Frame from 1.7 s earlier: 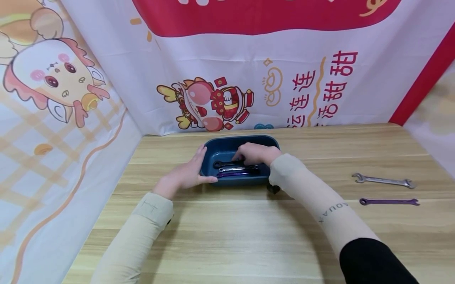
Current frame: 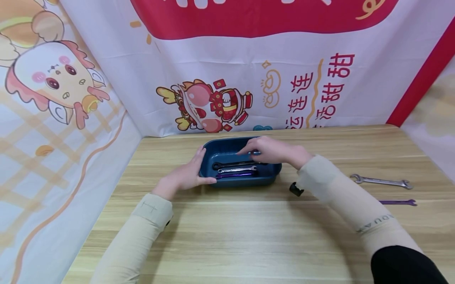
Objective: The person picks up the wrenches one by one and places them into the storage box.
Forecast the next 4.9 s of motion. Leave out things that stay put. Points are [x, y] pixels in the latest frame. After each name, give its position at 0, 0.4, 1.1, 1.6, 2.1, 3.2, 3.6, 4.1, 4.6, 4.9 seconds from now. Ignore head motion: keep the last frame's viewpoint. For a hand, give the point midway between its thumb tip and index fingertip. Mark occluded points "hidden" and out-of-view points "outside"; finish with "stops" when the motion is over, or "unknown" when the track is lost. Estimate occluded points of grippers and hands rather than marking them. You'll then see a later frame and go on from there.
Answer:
right hand: [240, 157] [248, 156] [266, 153] [281, 155] [297, 152] [329, 164] [338, 168] [350, 171] [358, 174] [363, 176]

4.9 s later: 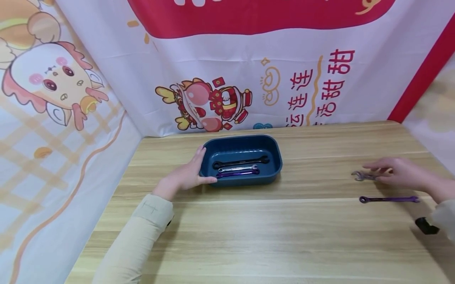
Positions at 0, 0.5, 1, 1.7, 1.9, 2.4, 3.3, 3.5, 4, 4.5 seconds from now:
right hand: [365, 173] [369, 176] [370, 177] stops

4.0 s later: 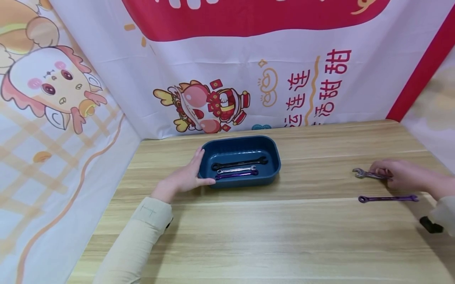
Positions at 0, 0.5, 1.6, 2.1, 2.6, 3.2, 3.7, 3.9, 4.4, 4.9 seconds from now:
large silver open-end wrench: [380, 176] [378, 175] [369, 166] [359, 163] [348, 161] [337, 157] [330, 155] [327, 154] [319, 154] [308, 154]
right hand: [374, 178] [372, 177] [359, 169] [349, 167] [339, 165] [330, 160] [322, 159] [320, 158] [311, 157] [300, 158]

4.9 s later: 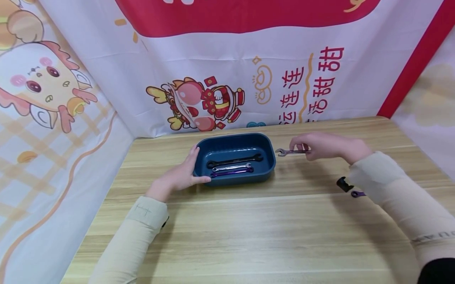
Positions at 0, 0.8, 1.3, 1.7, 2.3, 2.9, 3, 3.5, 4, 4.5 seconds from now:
large silver open-end wrench: [303, 151] [287, 150] [279, 150] [273, 151] [262, 153] [250, 155] [248, 155] [240, 158] stops
right hand: [295, 155] [280, 153] [271, 153] [266, 154] [257, 153] [245, 156] [242, 157] [234, 160] stops

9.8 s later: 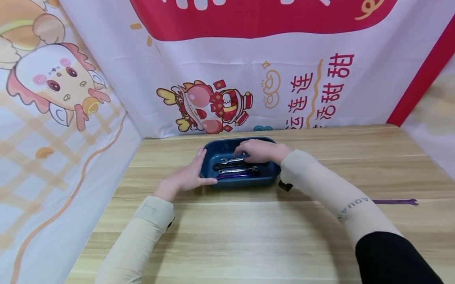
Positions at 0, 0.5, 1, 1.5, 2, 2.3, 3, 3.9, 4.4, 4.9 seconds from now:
right hand: [235, 158] [237, 157] [247, 154] [262, 154] [283, 152] [293, 156] [317, 164] [345, 178] [355, 190] [363, 199]

